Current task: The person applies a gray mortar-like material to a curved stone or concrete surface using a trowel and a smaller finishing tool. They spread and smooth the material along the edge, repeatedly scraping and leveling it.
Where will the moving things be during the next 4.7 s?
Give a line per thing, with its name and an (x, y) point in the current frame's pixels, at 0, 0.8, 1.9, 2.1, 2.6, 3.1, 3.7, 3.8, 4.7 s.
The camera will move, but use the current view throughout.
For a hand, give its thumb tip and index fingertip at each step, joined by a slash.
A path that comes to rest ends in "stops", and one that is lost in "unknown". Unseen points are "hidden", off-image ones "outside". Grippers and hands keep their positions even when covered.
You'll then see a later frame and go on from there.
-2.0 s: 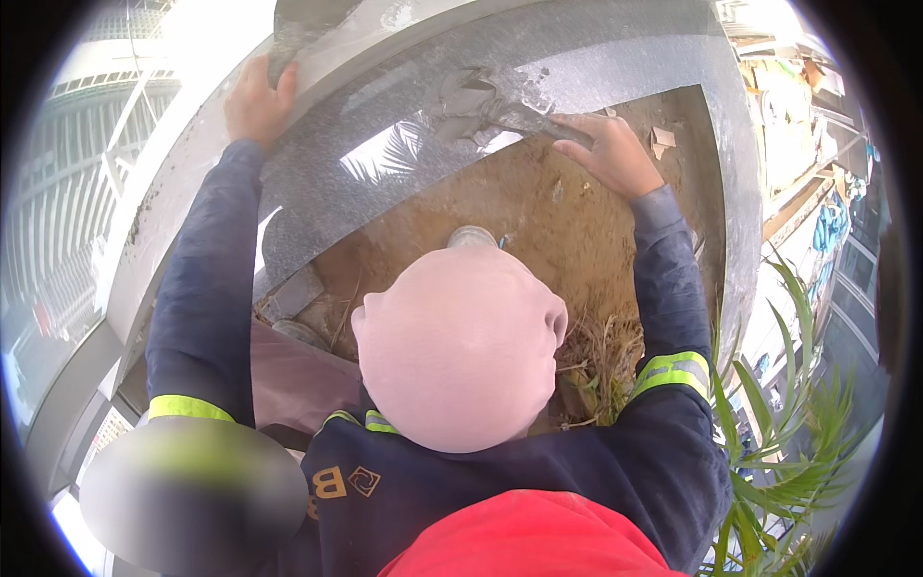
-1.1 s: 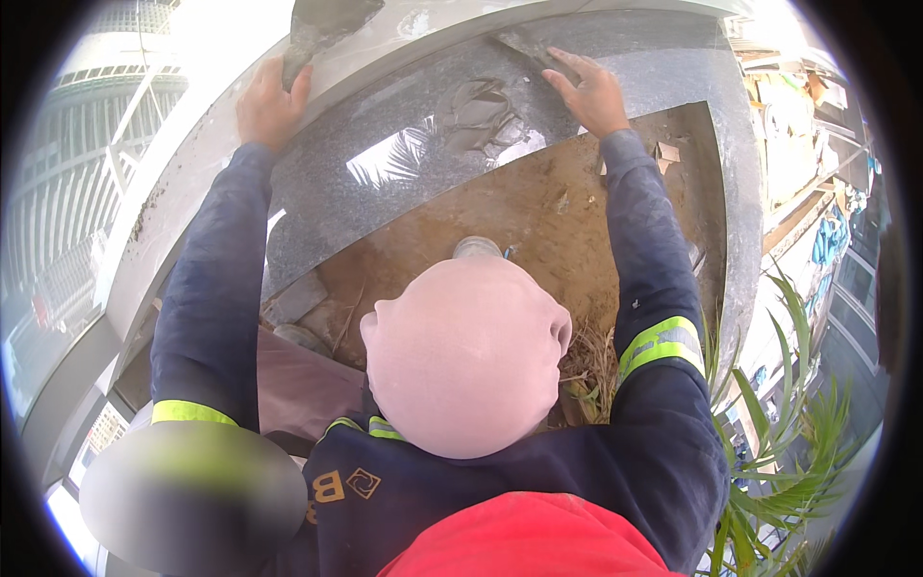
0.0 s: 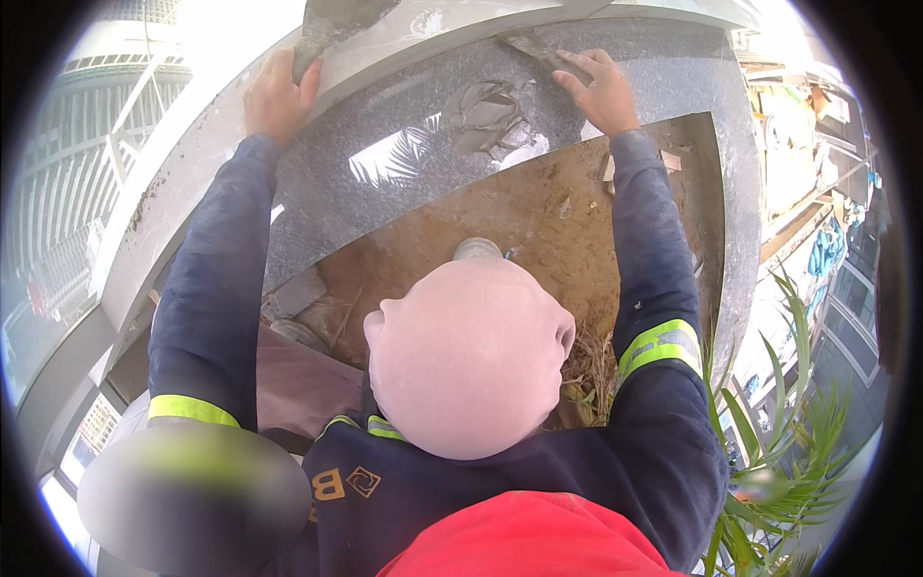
narrow putty knife: (545, 55) (546, 60) (612, 53) (578, 44) (492, 63) (556, 59) (543, 55) (542, 54) (556, 71)
right hand: (556, 73)/(560, 52) (558, 75)/(559, 55) (628, 70)/(628, 55) (577, 62)/(584, 49) (478, 82)/(493, 80) (579, 90)/(564, 58) (571, 82)/(550, 54) (572, 79)/(550, 50) (587, 89)/(570, 64)

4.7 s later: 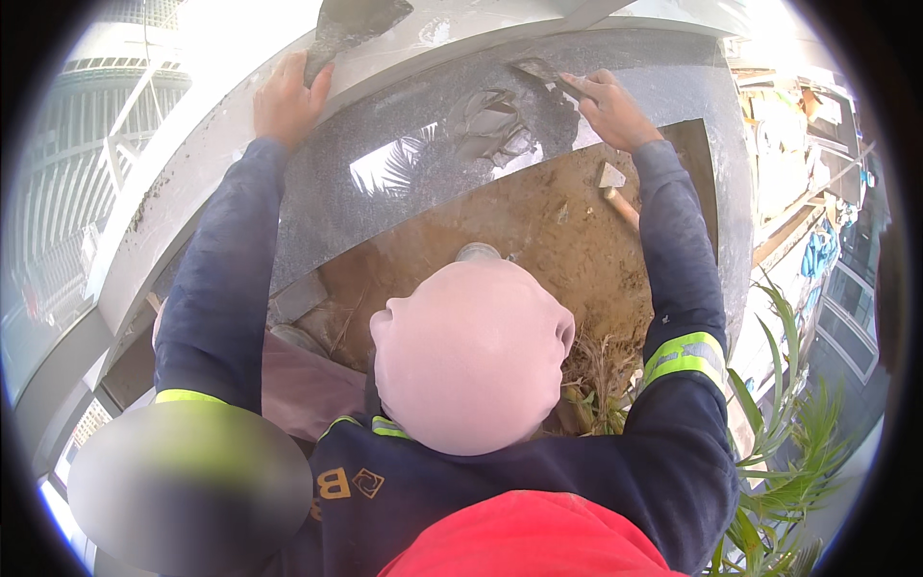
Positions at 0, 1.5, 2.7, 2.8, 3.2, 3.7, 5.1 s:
wide-blade scraper trowel: (340, 29) (333, 42) (338, 89) (317, 82) (273, 76) (278, 76) (281, 78)
narrow putty knife: (552, 79) (520, 63) (520, 173) (521, 177) (528, 80) (525, 78) (584, 68)
left hand: (327, 70)/(305, 58) (327, 76)/(306, 62) (320, 138)/(296, 110) (302, 128)/(278, 104) (261, 114)/(244, 105) stops
right hand: (582, 97)/(566, 72) (531, 61)/(542, 67) (540, 204)/(532, 181) (546, 201)/(535, 180) (548, 101)/(538, 76) (538, 94)/(528, 72) (598, 62)/(603, 73)

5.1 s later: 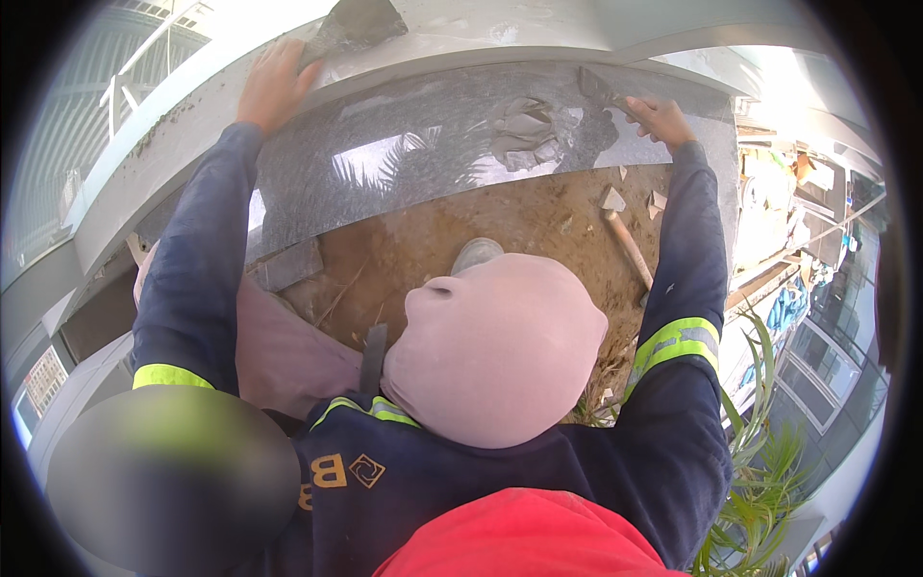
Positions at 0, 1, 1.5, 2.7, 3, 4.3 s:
wide-blade scraper trowel: (340, 35) (354, 26) (486, 122) (519, 97) (535, 136) (492, 113)
narrow putty knife: (611, 100) (610, 157) (603, 138) (621, 149) (582, 148) (627, 151)
left hand: (315, 62)/(300, 50) (336, 60)/(318, 42) (449, 149)/(438, 100) (495, 111)/(486, 150) (509, 156)/(502, 182) (442, 146)/(438, 112)
right hand: (627, 96)/(627, 107) (633, 196)/(622, 177) (614, 170)/(620, 133) (609, 188)/(590, 154) (601, 177)/(552, 167) (620, 192)/(608, 170)

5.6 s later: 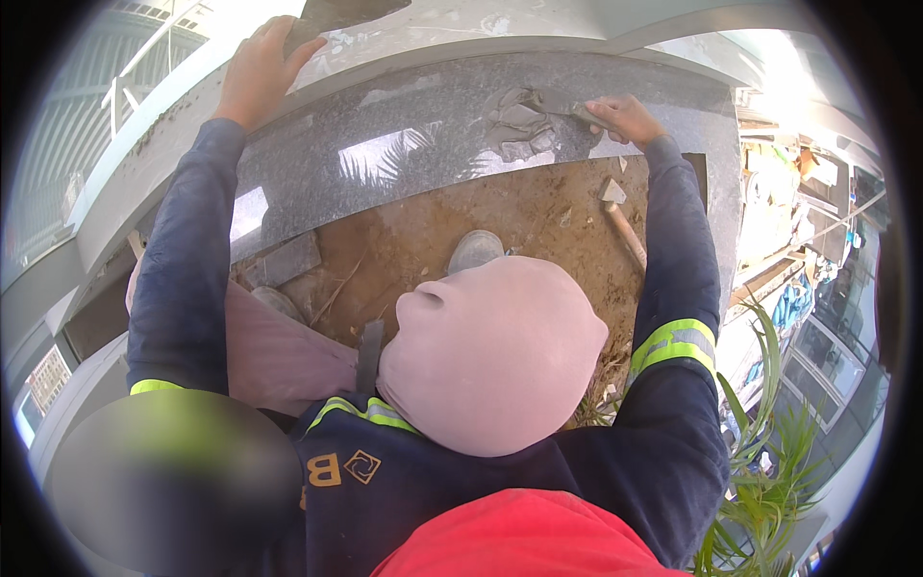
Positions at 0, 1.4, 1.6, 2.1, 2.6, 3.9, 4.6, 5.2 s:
wide-blade scraper trowel: (329, 14) hidden hidden (239, 40) (299, 13) (331, 17) (477, 38) (467, 6)
narrow putty knife: (567, 108) (479, 112) (462, 121) (481, 119) (532, 81) (539, 80) (535, 66) (522, 32)
left hand: (317, 41)/(293, 22) (240, 25)/(208, 27) (255, 30)/(220, 31) (263, 34)/(232, 26) (284, 44)/(258, 20) (304, 57)/(280, 31) (437, 78)/(441, 43) (437, 37)/(462, 73)
right hand: (588, 105)/(583, 112) (489, 140)/(491, 110) (478, 153)/(477, 123) (504, 137)/(494, 114) (548, 106)/(539, 78) (556, 99)/(545, 73) (627, 122)/(640, 70) (532, 119)/(538, 43)

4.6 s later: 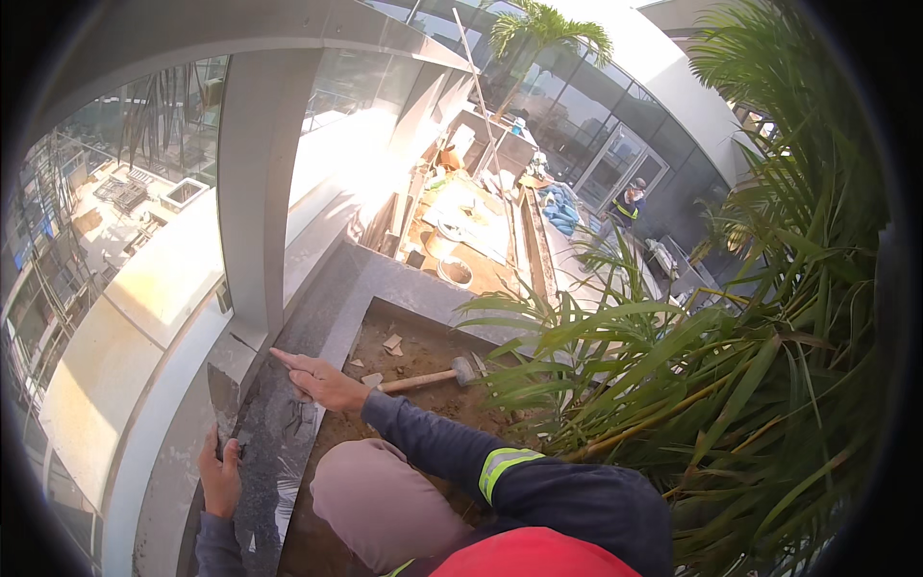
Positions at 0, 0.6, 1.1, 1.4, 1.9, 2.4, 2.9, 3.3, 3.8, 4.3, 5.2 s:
wide-blade scraper trowel: (225, 407) (208, 404) (241, 411) (276, 370) (296, 358) (314, 380) (302, 390) (296, 382) (266, 387) (235, 423) (170, 470)
narrow putty knife: (255, 391) (229, 401) (260, 374) (296, 333) (338, 322) (334, 327) (319, 365) (322, 376) (328, 384) (313, 377) (267, 400)
left hand: (232, 440)/(217, 422) (214, 426)/(235, 430) (242, 427)/(253, 418) (274, 390)/(278, 380) (294, 379)/(300, 372) (313, 390)/(318, 384) (303, 413)/(290, 403) (305, 395)/(296, 396) (277, 411)/(252, 399) (244, 453)/(221, 440) (177, 486)/(158, 481)
right hand: (293, 374)/(274, 347) (260, 424)/(237, 396) (277, 378)/(275, 405) (311, 344)/(307, 368) (356, 323)/(346, 351) (355, 339)/(341, 369) (323, 391)/(324, 351) (335, 407)/(331, 371) (346, 391)/(331, 387) (333, 389)/(321, 378) (286, 408)/(269, 398)

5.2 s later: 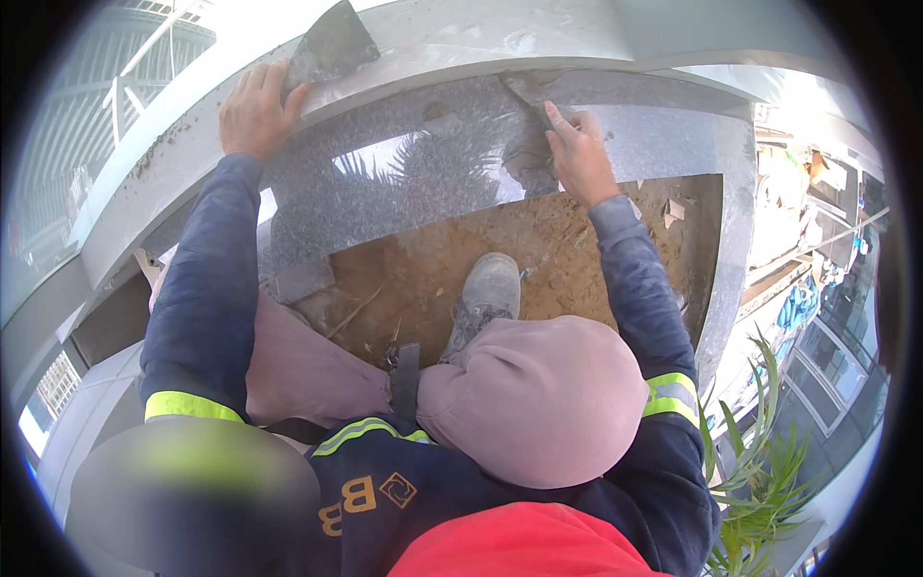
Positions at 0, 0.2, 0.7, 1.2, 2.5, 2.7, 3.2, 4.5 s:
narrow putty knife: (541, 105) (534, 98) (544, 98) (570, 110) (550, 103) (547, 105) (561, 98) (542, 94)
right hand: (550, 137)/(546, 106) (550, 131)/(543, 102) (560, 132)/(553, 100) (591, 135)/(583, 112) (565, 138)/(556, 106) (561, 137)/(553, 107) (579, 133)/(570, 101) (513, 109)/(549, 98)

